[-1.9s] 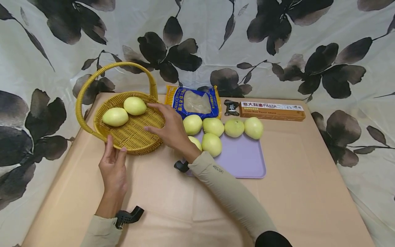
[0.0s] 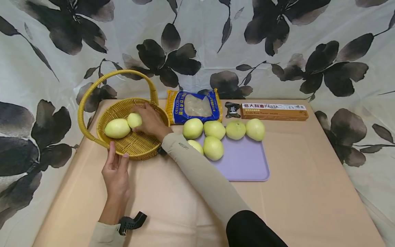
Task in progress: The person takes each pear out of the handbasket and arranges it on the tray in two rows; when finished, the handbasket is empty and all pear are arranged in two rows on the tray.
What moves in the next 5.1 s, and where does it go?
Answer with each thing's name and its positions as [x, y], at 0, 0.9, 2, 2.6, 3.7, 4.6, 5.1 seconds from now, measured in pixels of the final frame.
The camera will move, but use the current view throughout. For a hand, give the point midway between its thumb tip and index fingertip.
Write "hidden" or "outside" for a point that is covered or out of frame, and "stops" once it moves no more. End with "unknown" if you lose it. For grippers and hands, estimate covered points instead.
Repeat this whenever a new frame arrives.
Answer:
pale green pear: [136, 121] [148, 125] [212, 137] [235, 143] [232, 147] stops
right hand: [129, 121] [141, 127] [209, 136] [234, 142] [218, 137] [139, 130] [118, 128]

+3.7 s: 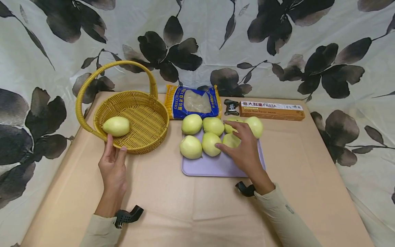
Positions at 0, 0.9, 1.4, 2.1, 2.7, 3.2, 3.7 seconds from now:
pale green pear: [116, 126] [116, 126] [116, 126] [114, 127] [118, 128] [132, 124] [159, 125]
right hand: [219, 134] [139, 124] [117, 121] [108, 126] [114, 127] [128, 123] [157, 124]

